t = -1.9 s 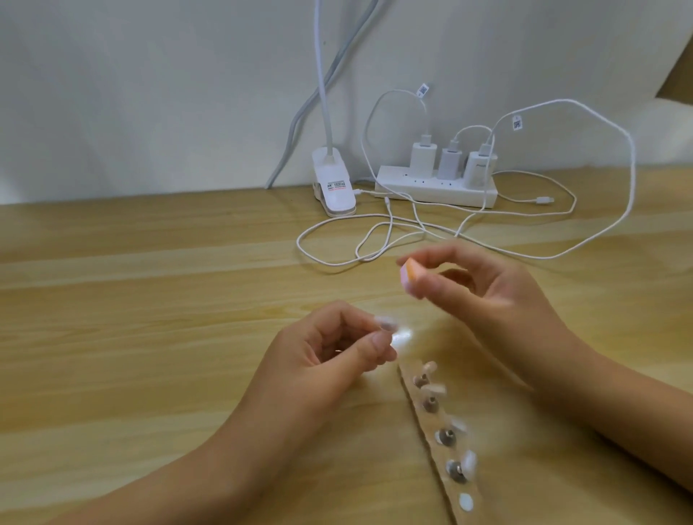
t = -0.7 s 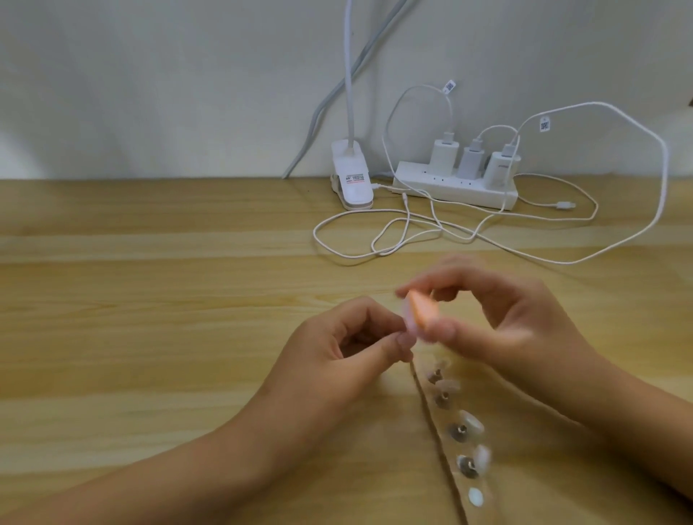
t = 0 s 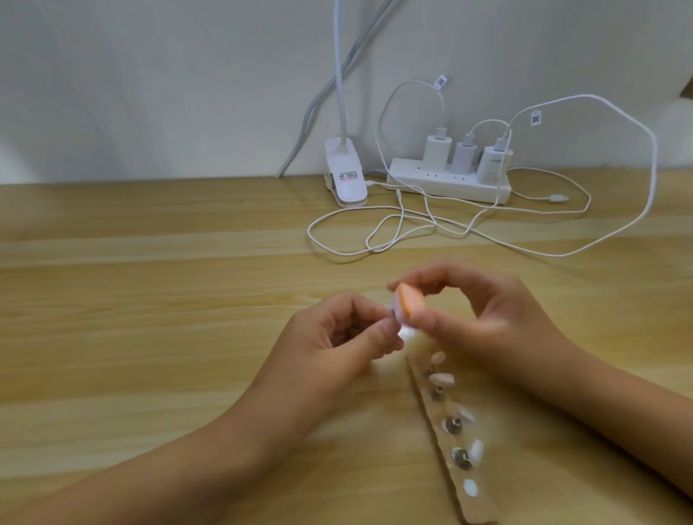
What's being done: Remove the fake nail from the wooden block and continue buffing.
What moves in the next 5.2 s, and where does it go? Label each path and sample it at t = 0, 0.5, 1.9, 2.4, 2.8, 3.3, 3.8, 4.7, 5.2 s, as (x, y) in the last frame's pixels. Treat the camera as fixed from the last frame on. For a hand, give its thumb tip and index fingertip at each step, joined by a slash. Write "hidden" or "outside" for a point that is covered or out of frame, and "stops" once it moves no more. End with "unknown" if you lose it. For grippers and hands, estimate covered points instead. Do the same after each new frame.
pink and orange nail buffer: (407, 304) (425, 265) (411, 322) (422, 299) (410, 319) (408, 303) (423, 296) (428, 300) (413, 310)
fake nail on metal stand: (394, 315) (397, 303) (406, 335) (412, 330) (412, 334) (413, 332) (406, 325) (403, 318) (400, 324)
left hand: (408, 321)/(406, 329) (401, 320)/(397, 300) (422, 347)/(397, 340) (415, 353)/(396, 345) (416, 353)/(398, 347) (415, 352)/(398, 346) (413, 344)/(392, 339) (409, 339)/(389, 329) (408, 342)/(389, 333)
right hand: (400, 305)/(400, 287) (428, 266)/(412, 258) (420, 309)/(410, 298) (427, 299)/(427, 297) (410, 310)/(414, 310) (406, 296)/(412, 301) (424, 296)/(419, 296) (425, 298)/(419, 286) (417, 305)/(412, 306)

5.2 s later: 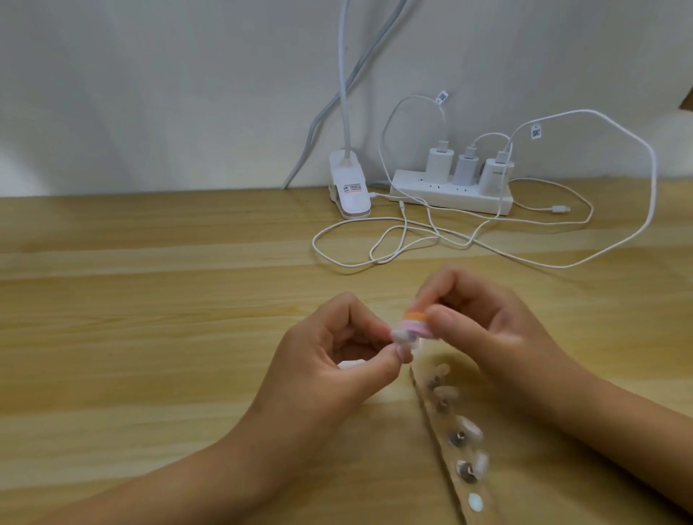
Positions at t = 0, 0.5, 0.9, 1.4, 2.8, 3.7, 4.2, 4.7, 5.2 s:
pink and orange nail buffer: (417, 324) (441, 268) (426, 295) (425, 299) (437, 296) (415, 317) (416, 307) (421, 319) (411, 322)
fake nail on metal stand: (404, 338) (393, 314) (395, 308) (403, 323) (404, 327) (406, 329) (410, 330) (413, 333) (414, 340)
left hand: (412, 355)/(393, 347) (405, 325)/(411, 309) (401, 325)/(396, 317) (412, 344)/(396, 339) (409, 340)/(396, 334) (412, 342)/(398, 334) (413, 345)/(401, 340) (413, 341)/(405, 335) (417, 344)/(411, 338)
right hand: (421, 319)/(416, 319) (450, 281)/(433, 241) (434, 291)/(416, 283) (429, 301)/(421, 301) (433, 298)/(428, 299) (419, 314)/(415, 303) (425, 316)/(415, 309) (421, 319)/(415, 301) (417, 318)/(416, 304)

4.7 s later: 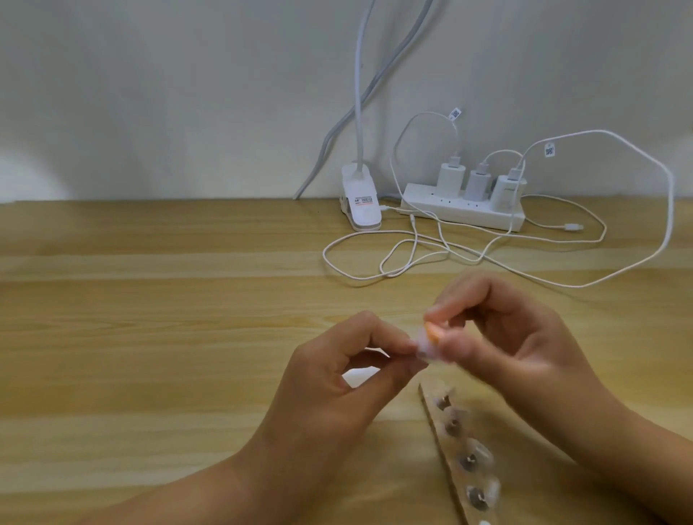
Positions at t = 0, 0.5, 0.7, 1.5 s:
pink and orange nail buffer: (433, 338) (423, 341) (443, 318) (454, 290)
fake nail on metal stand: (424, 352) (426, 359) (427, 350) (446, 379)
left hand: (425, 360)/(417, 353) (429, 363)/(423, 357) (424, 363)/(423, 356) (453, 390)/(443, 382)
right hand: (435, 339)/(427, 318) (430, 337)/(428, 322) (442, 327)/(440, 309) (444, 304)/(443, 273)

